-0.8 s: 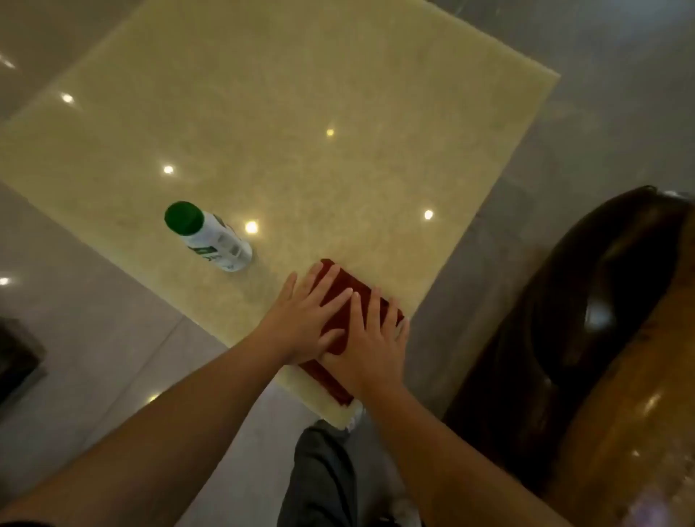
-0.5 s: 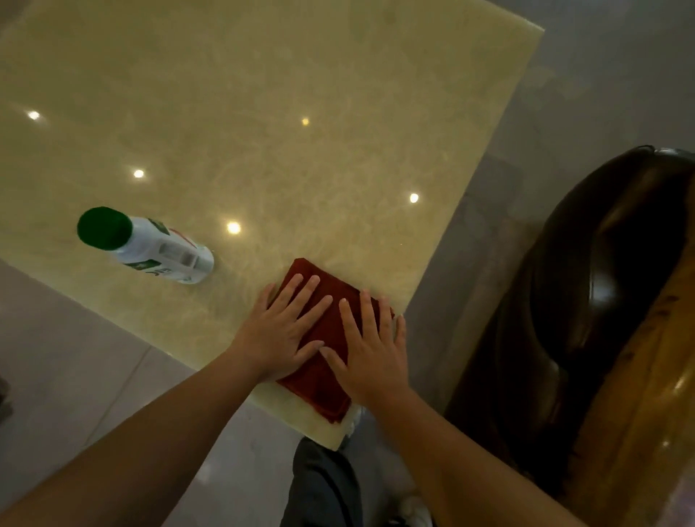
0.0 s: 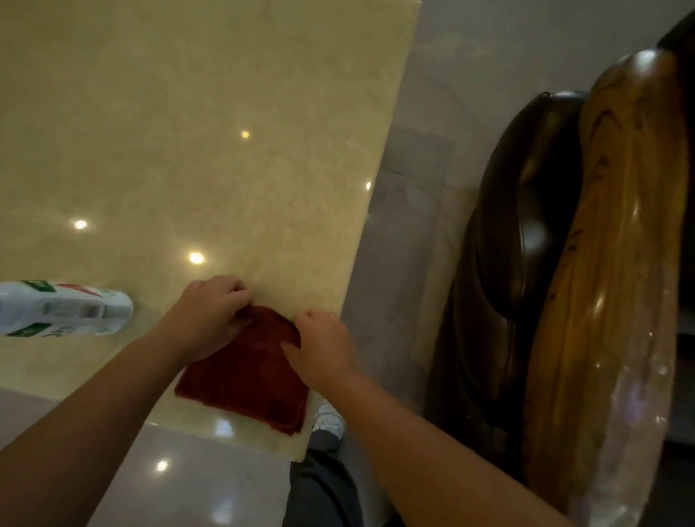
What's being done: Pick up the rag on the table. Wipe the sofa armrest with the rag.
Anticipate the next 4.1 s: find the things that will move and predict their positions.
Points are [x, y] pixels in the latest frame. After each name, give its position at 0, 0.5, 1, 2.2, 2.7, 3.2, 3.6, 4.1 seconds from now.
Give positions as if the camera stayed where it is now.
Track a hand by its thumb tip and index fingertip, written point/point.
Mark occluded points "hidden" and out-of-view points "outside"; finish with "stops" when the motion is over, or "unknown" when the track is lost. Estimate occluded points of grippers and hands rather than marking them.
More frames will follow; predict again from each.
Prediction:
folded red rag: [252, 369] [539, 525] outside [671, 386] [663, 318] [605, 495] [621, 490] [671, 297]
left hand: [239, 325]/[242, 311] outside [593, 498]/[594, 495] [600, 390]/[606, 326] [610, 323]/[606, 257] [562, 517]/[552, 453] [571, 512]/[598, 462] [639, 292]/[638, 247]
right hand: [284, 337]/[296, 329] outside [647, 494]/[646, 481] [600, 356]/[689, 323] [610, 284]/[657, 248] [543, 478]/[602, 442] [565, 469]/[623, 435] [623, 256]/[661, 224]

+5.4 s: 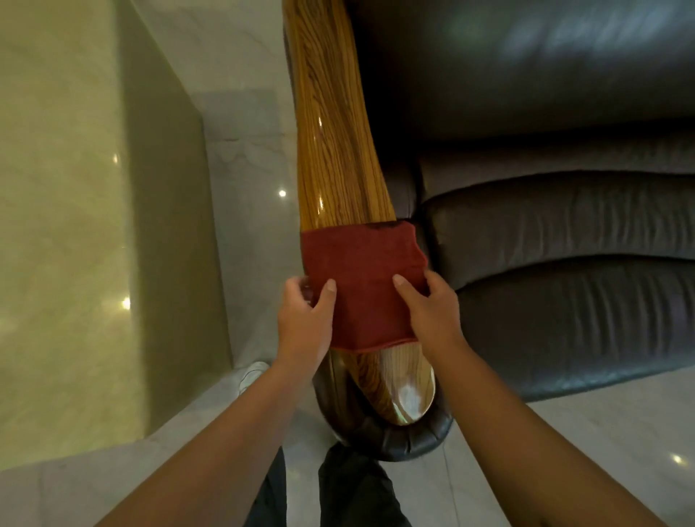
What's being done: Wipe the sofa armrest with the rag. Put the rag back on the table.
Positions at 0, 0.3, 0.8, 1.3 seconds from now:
folded red rag: [365, 286] [346, 292] [85, 364] [59, 353]
left hand: [328, 277]/[317, 276] [295, 293]/[302, 294] [30, 352]/[36, 326] outside
right hand: [397, 274]/[402, 268] [387, 284]/[391, 274] [123, 322]/[105, 299] [91, 384]/[121, 326]

